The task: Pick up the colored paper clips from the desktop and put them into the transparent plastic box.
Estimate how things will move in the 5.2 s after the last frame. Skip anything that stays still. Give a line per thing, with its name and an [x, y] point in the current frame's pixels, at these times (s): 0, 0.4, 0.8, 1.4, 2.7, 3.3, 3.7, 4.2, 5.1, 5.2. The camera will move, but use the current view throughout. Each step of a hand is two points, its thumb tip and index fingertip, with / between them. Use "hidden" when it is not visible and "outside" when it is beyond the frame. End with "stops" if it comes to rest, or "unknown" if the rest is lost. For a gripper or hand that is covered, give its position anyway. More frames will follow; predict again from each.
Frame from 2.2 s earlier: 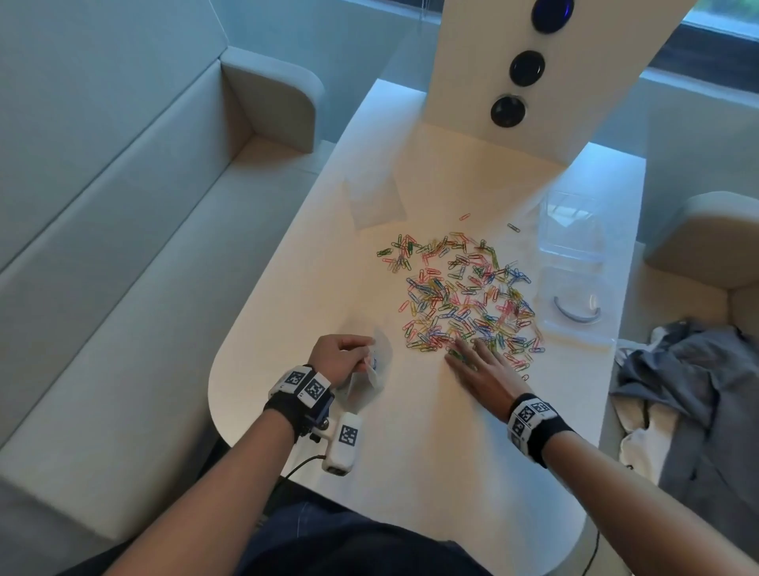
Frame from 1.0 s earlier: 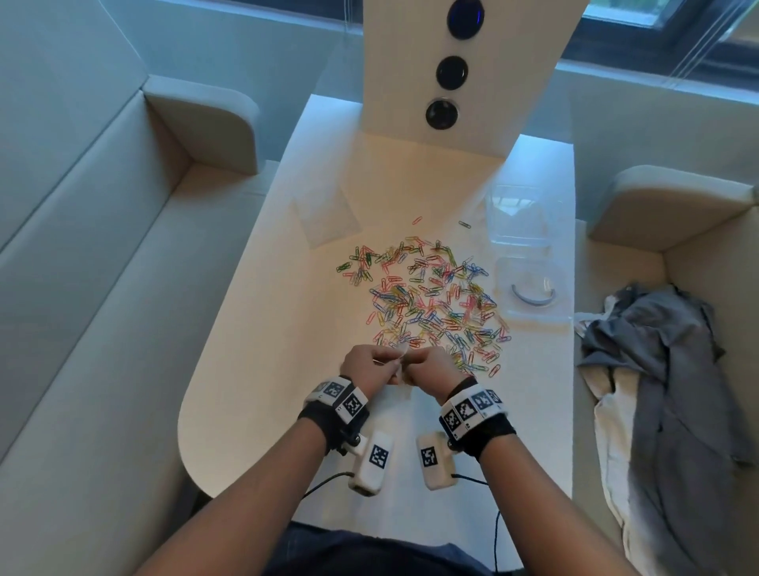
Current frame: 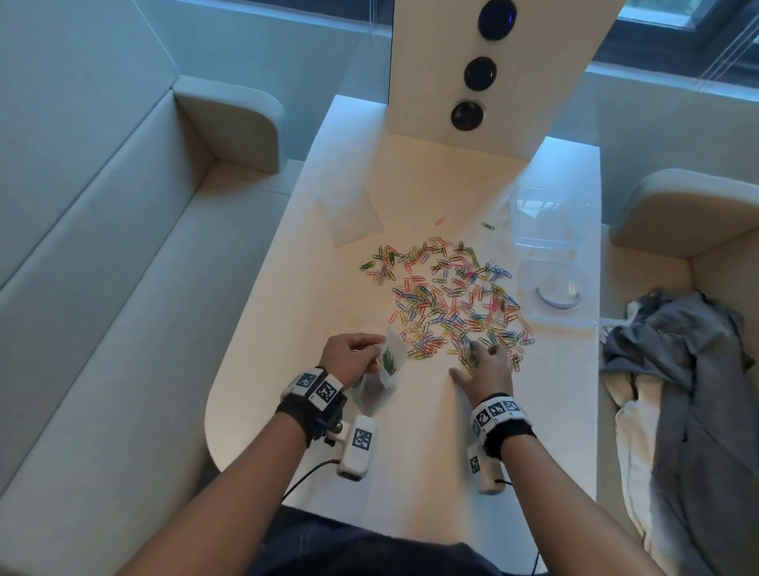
small clear plastic bag: [382, 369] [391, 369] [411, 372] [410, 381] [361, 362] [395, 368] [383, 361] [375, 358] [398, 370] [398, 371]
left hand: [376, 351]/[384, 342] [380, 360]/[388, 352] [402, 365]/[406, 357] [405, 367]/[413, 361] [360, 345]/[363, 347] [394, 351]/[400, 347] [379, 344]/[385, 338] [373, 338]/[381, 332] [396, 350]/[405, 346] [395, 351]/[406, 347]
right hand: [453, 370]/[471, 348] [471, 362]/[475, 357] [435, 359]/[431, 349] [425, 380]/[406, 370] [451, 355]/[452, 350] [413, 361]/[404, 348] [471, 322]/[473, 296] [487, 303]/[482, 306] [408, 368]/[401, 355] [409, 366]/[406, 356]

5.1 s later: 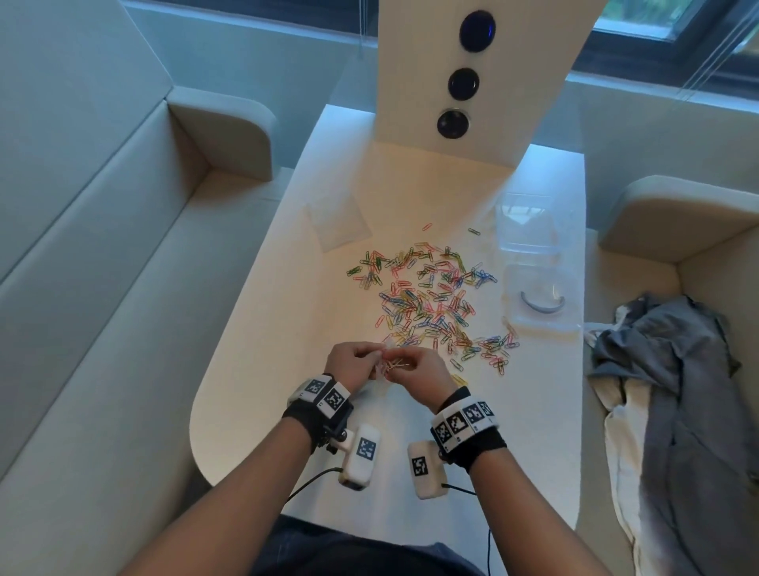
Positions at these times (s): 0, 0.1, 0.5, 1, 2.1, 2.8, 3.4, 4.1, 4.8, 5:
small clear plastic bag: [381, 373] [380, 374] [378, 375] [356, 372] [386, 364] [396, 379] [354, 376] [349, 345] [384, 361] [377, 359]
left hand: [379, 354]/[388, 349] [378, 355]/[388, 350] [375, 357]/[388, 354] [349, 349]/[359, 343] [379, 351]/[386, 348] [386, 361]/[396, 355] [333, 354]/[345, 349] [342, 331]/[350, 327] [378, 348]/[384, 343] [368, 343]/[374, 339]
right hand: [390, 371]/[383, 358] [391, 369]/[388, 359] [395, 368]/[385, 366] [478, 350]/[511, 341] [447, 345]/[440, 336] [410, 365]/[396, 360] [455, 385]/[498, 358] [451, 349]/[450, 345] [394, 355]/[388, 346] [410, 349]/[416, 337]

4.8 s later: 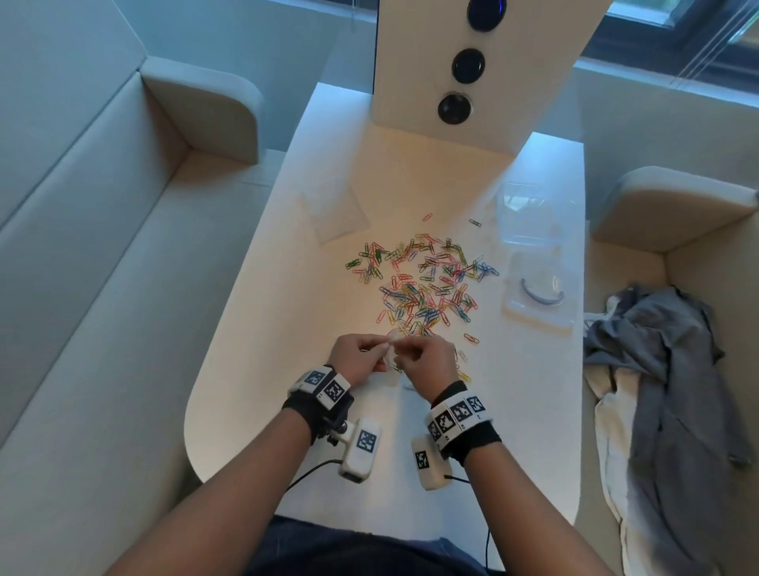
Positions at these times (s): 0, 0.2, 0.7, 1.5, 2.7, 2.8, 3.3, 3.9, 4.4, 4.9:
small clear plastic bag: [390, 360] [383, 358] [357, 362] [381, 356] [376, 356] [365, 349] [348, 342] [378, 339] [384, 333] [369, 329]
left hand: [384, 346]/[389, 341] [374, 342]/[380, 337] [352, 345]/[359, 338] [378, 342]/[382, 337] [370, 337]/[381, 332] [358, 328]/[367, 322] [343, 321]/[351, 314] [373, 323]/[380, 318] [384, 315]/[391, 311] [365, 309]/[374, 303]
right hand: [400, 353]/[394, 344] [417, 347]/[423, 334] [401, 353]/[430, 327] [426, 340]/[424, 331] [434, 368]/[461, 344] [428, 379]/[468, 353] [401, 330]/[405, 316] [423, 319]/[419, 309] [397, 326]/[391, 329] [448, 267]/[462, 247]

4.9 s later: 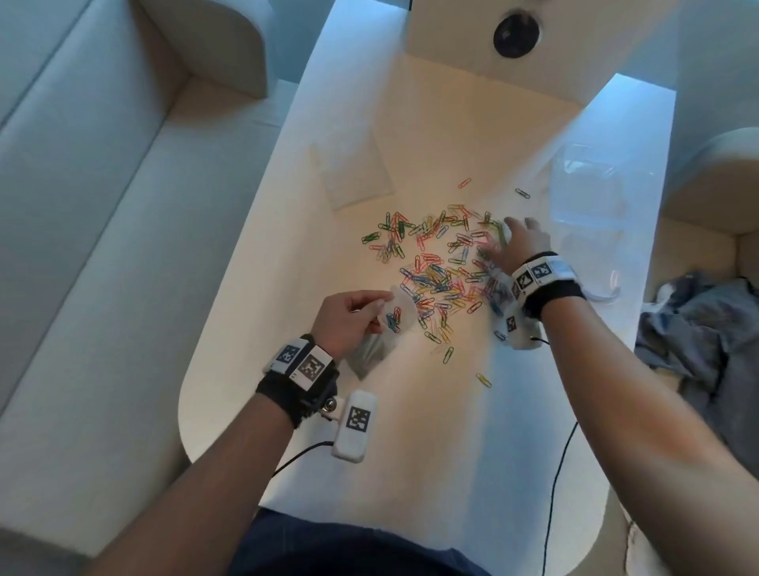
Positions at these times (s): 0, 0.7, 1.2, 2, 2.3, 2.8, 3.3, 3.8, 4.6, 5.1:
small clear plastic bag: [384, 329] [393, 332] [408, 335] [406, 351] [391, 348] [369, 349] [380, 343] [407, 343] [360, 325] [365, 329]
left hand: [380, 304]/[392, 298] [384, 316]/[396, 311] [401, 326]/[405, 321] [399, 332]/[409, 326] [379, 331]/[390, 325] [360, 327]/[371, 320] [370, 326]/[380, 321] [406, 325]/[416, 321] [353, 297]/[363, 289] [360, 305]/[372, 300]
right hand: [483, 250]/[504, 225] [495, 282]/[496, 276] [426, 331]/[422, 322] [422, 344]/[410, 342] [481, 352]/[477, 339] [406, 337]/[438, 302] [441, 318]/[443, 311] [425, 333]/[417, 319] [440, 310]/[486, 284] [463, 300]/[469, 295]

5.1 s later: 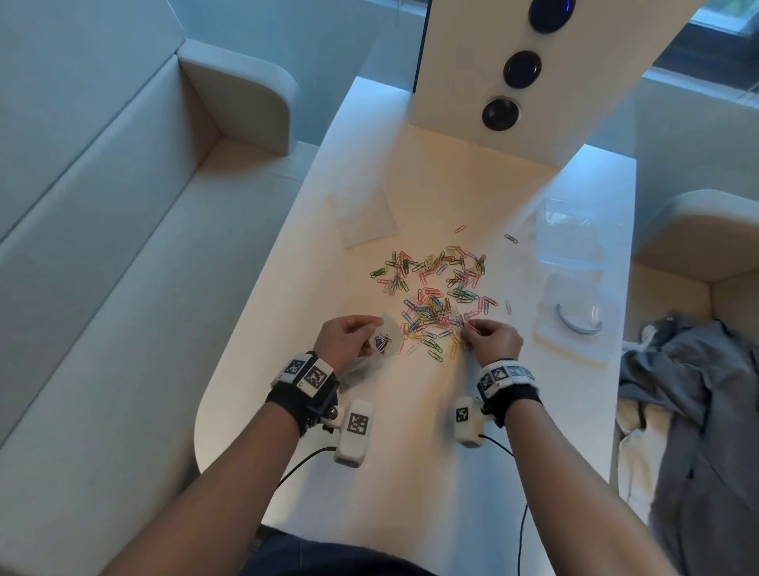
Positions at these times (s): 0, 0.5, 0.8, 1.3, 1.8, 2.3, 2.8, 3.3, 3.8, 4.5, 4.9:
small clear plastic bag: [375, 349] [401, 357] [404, 361] [395, 358] [381, 359] [374, 352] [388, 341] [400, 345] [380, 339] [372, 334] [393, 329]
left hand: [371, 327]/[382, 323] [400, 338]/[409, 335] [402, 340]/[411, 337] [392, 337]/[401, 334] [374, 339]/[383, 334] [367, 332]/[376, 328] [382, 321]/[391, 317] [400, 325]/[410, 323] [373, 315]/[383, 308] [367, 313]/[376, 309] [390, 307]/[399, 303]
right hand: [461, 329]/[467, 325] [420, 344]/[417, 338] [413, 350]/[411, 346] [463, 375]/[488, 354] [432, 367]/[465, 346] [438, 319]/[440, 314] [410, 334]/[407, 326] [417, 335]/[404, 338] [416, 349]/[462, 325] [437, 317]/[437, 314] [410, 316]/[407, 312]

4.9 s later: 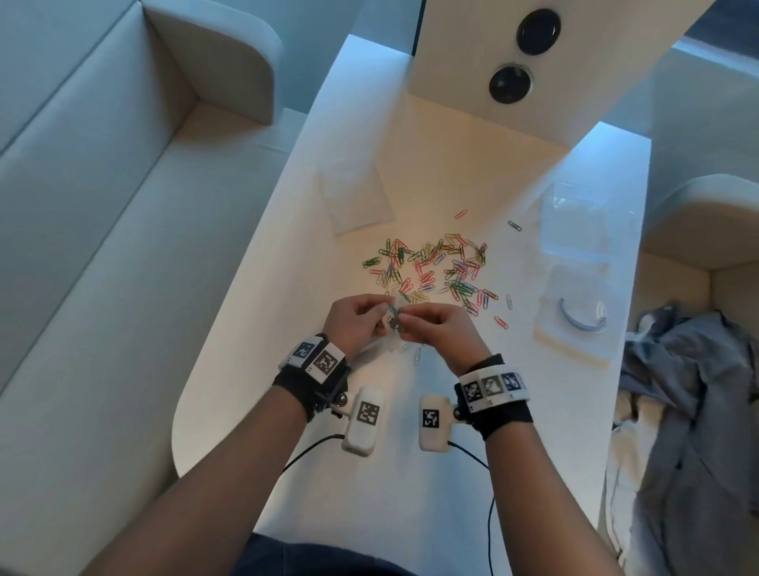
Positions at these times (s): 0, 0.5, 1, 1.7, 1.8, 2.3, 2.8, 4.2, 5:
small clear plastic bag: [387, 330] [396, 323] [387, 315] [391, 324] [391, 326] [402, 325] [397, 332] [396, 334] [391, 339]
left hand: [383, 306]/[393, 301] [396, 300]/[406, 294] [384, 287]/[392, 282] [384, 304]/[394, 298] [384, 306]/[393, 300] [393, 311]/[399, 306] [394, 311]/[402, 306] [386, 317]/[392, 312] [381, 320]/[388, 318]
right hand: [405, 317]/[402, 311] [408, 304]/[409, 303] [477, 219]/[488, 211] [466, 276]/[459, 272] [475, 278]/[473, 271] [423, 308]/[420, 299] [405, 324]/[396, 326] [429, 317]/[423, 306] [458, 297]/[449, 284]

